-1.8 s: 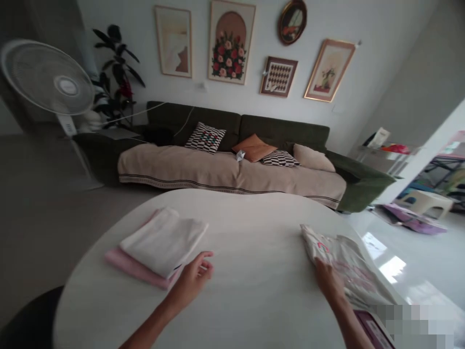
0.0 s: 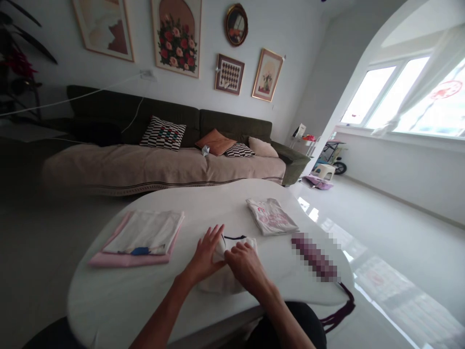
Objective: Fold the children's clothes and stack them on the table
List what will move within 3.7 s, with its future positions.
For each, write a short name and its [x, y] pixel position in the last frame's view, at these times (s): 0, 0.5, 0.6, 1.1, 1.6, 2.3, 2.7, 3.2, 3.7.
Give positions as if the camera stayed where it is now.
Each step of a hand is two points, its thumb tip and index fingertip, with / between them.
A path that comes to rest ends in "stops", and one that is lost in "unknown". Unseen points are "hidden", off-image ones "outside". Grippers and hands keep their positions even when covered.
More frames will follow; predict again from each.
white jersey with navy number 7: [227, 264] [261, 253] [249, 258] [226, 227] [218, 241] [214, 254] stops
left hand: [225, 261]/[224, 232] [197, 196]/[193, 193] [195, 186]/[192, 186] [187, 256]/[191, 251] [209, 263]/[209, 255] [196, 287]/[198, 268] [205, 265]/[206, 253] [218, 239]/[214, 227] [218, 239]/[214, 227]
right hand: [233, 255]/[233, 260] [319, 204]/[324, 203] [297, 193]/[298, 197] [271, 256]/[272, 250] [251, 269]/[251, 268] [234, 265]/[230, 254] [233, 251]/[236, 239] [242, 228]/[241, 226] [233, 217]/[231, 212]

